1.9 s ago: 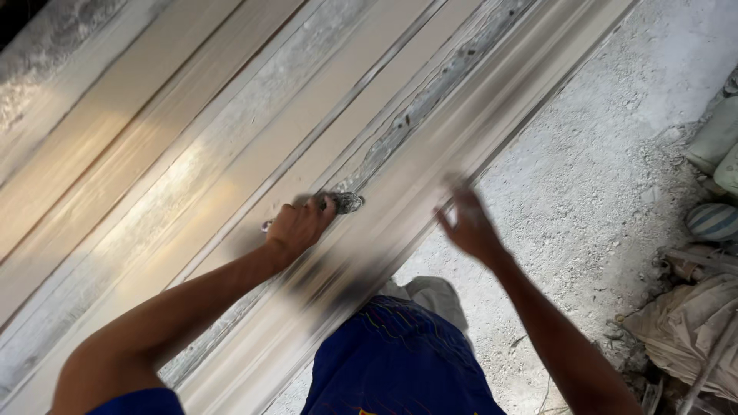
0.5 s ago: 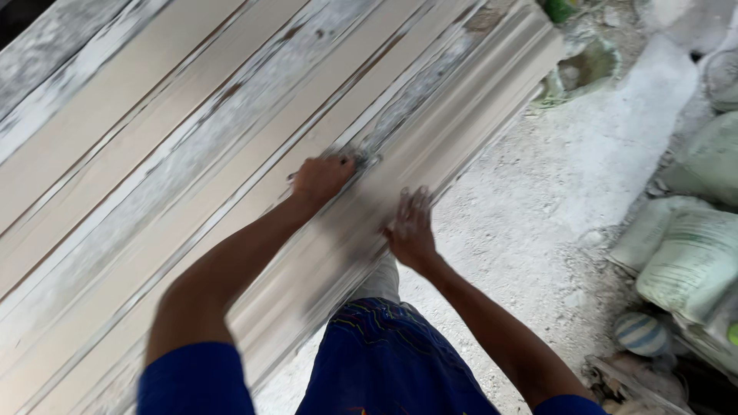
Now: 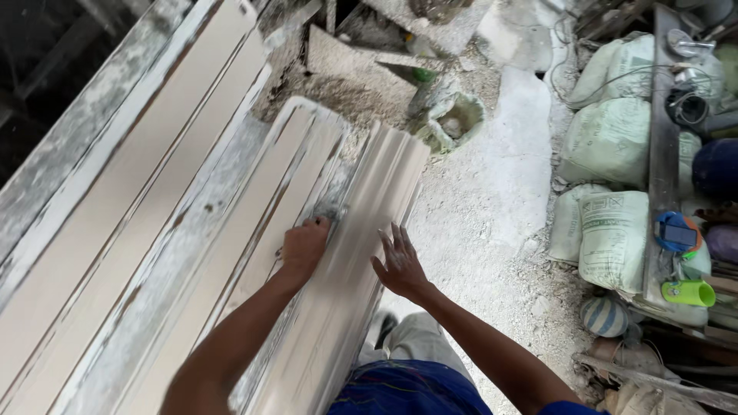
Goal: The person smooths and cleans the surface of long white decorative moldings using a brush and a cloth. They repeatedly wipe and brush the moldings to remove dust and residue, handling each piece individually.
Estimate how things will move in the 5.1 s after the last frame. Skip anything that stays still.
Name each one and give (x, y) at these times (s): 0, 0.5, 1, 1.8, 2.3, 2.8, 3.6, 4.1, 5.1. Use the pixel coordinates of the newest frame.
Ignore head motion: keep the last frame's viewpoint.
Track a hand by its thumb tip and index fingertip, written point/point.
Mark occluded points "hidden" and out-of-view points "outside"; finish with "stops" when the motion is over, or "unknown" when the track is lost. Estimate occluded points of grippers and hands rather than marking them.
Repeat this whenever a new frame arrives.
putty knife with dark blade: (316, 225) (327, 187) (354, 161) (403, 185) (457, 155) (481, 114) (456, 106) (436, 120) (411, 124)
left hand: (312, 231)/(315, 220) (325, 191)/(326, 184) (349, 162)/(350, 159) (405, 192)/(407, 188) (382, 190)/(370, 187) (385, 178)/(366, 180) (390, 175)/(371, 178) stops
right hand: (372, 257)/(382, 228) (409, 165)/(423, 141) (410, 173)/(411, 150) (425, 186)/(413, 179) (479, 160)/(464, 158) (493, 113)/(480, 112) (467, 105)/(456, 106) (446, 114)/(437, 115) (426, 123)/(416, 118)

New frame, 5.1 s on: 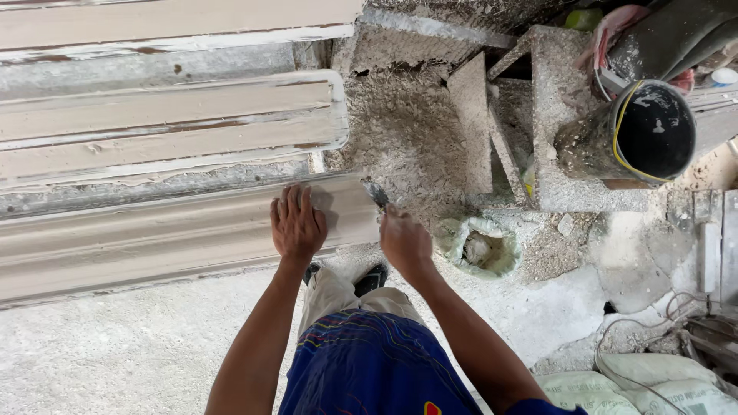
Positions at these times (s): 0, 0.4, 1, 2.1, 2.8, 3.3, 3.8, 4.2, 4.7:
putty knife with dark blade: (383, 203) (402, 191) (423, 253) (416, 260) (420, 246) (406, 262) (414, 266) (396, 234) (399, 236)
right hand: (389, 219)/(394, 206) (404, 201)/(405, 201) (423, 262)/(425, 250) (419, 279)/(417, 267) (418, 257)/(412, 249) (419, 272)/(418, 260) (411, 262)/(409, 253) (407, 245)/(405, 233) (410, 247)/(403, 253)

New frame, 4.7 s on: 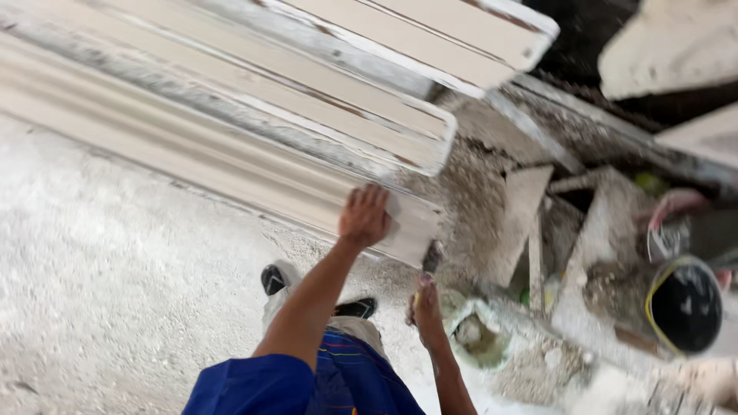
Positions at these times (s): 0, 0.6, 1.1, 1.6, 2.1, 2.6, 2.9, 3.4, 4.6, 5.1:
putty knife with dark blade: (428, 270) (298, 237) (18, 242) outside outside outside outside outside outside outside
left hand: (385, 212)/(379, 188) (249, 263)/(263, 255) (37, 250)/(45, 260) outside outside outside outside outside outside outside
right hand: (435, 284)/(422, 286) (296, 265)/(299, 255) (109, 232)/(110, 233) outside outside outside outside outside outside outside

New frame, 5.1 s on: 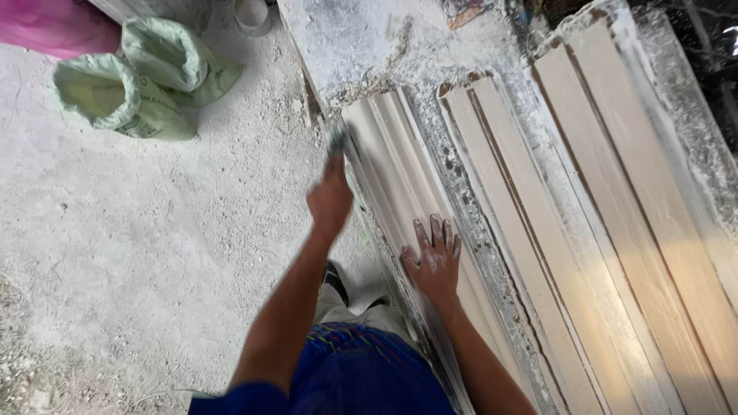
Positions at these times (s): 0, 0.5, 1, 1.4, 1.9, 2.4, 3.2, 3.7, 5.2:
putty knife with dark blade: (337, 148) (327, 126) (323, 205) (321, 144) (332, 138) (361, 214) (375, 254) (423, 389) (421, 412)
left hand: (333, 186)/(334, 153) (328, 163)/(321, 134) (319, 217)/(312, 202) (292, 144)/(306, 143) (307, 131)/(322, 135) (340, 204)/(351, 208) (352, 245)/(362, 251) (404, 378)/(411, 381) (396, 407)/(408, 407)
right hand: (406, 248)/(416, 222) (403, 254)/(414, 227) (405, 251)/(417, 223) (398, 242)/(418, 223) (385, 282)/(417, 290) (378, 287)/(411, 302) (373, 350)/(375, 339) (405, 393)/(404, 376) outside

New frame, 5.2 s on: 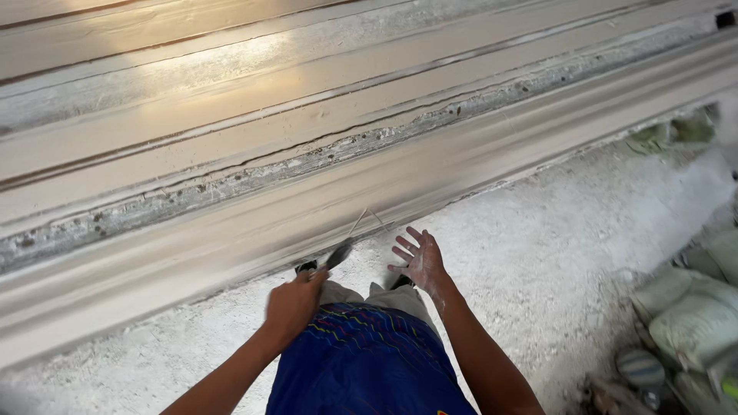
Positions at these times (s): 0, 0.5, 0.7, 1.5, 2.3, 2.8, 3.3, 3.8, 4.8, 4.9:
putty knife with dark blade: (332, 259) (313, 258) (375, 245) (388, 234) (502, 185) (459, 220) (508, 208) (544, 191) (650, 148) (640, 154)
left hand: (319, 286)/(326, 271) (311, 277)/(315, 267) (368, 264)/(370, 253) (378, 257)/(384, 247) (490, 207)/(491, 199) (455, 237)/(452, 230) (499, 228)/(497, 219) (539, 211)/(538, 202) (645, 166)/(641, 159) (638, 169)/(635, 161)
right hand: (426, 229)/(408, 229) (449, 227)/(439, 225) (455, 223)/(440, 222) (481, 229)/(470, 224) (501, 217)/(485, 214) (535, 197)/(513, 200) (543, 206)/(524, 208) (560, 199)/(538, 200) (662, 135)/(673, 121) (664, 137)/(672, 123)

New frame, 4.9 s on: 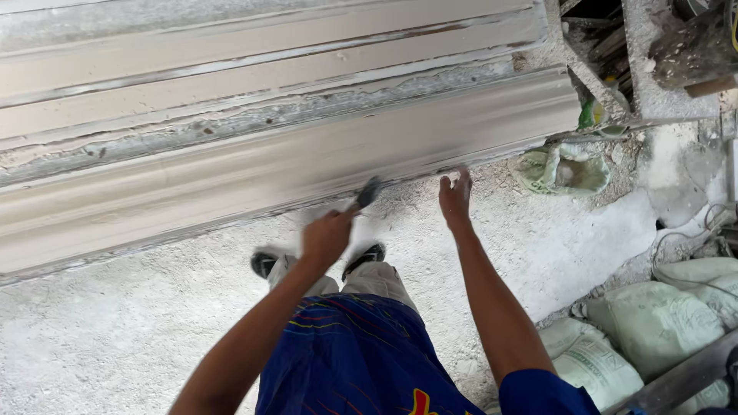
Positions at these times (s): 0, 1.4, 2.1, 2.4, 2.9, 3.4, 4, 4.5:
putty knife with dark blade: (362, 198) (538, 160) (544, 151) (514, 163) (524, 142) (531, 153) (417, 270) (344, 352)
left hand: (351, 217)/(358, 205) (524, 181)/(525, 172) (535, 167)/(533, 161) (511, 185)/(513, 171) (502, 160)/(500, 162) (534, 168)/(531, 166) (423, 285)/(408, 263) (348, 367)/(334, 362)
right hand: (443, 177)/(463, 161) (541, 161)/(515, 164) (549, 159)/(525, 160) (549, 165)/(536, 165) (535, 151)/(511, 153) (565, 153)/(544, 149) (498, 221)/(491, 212) (389, 304)/(381, 300)

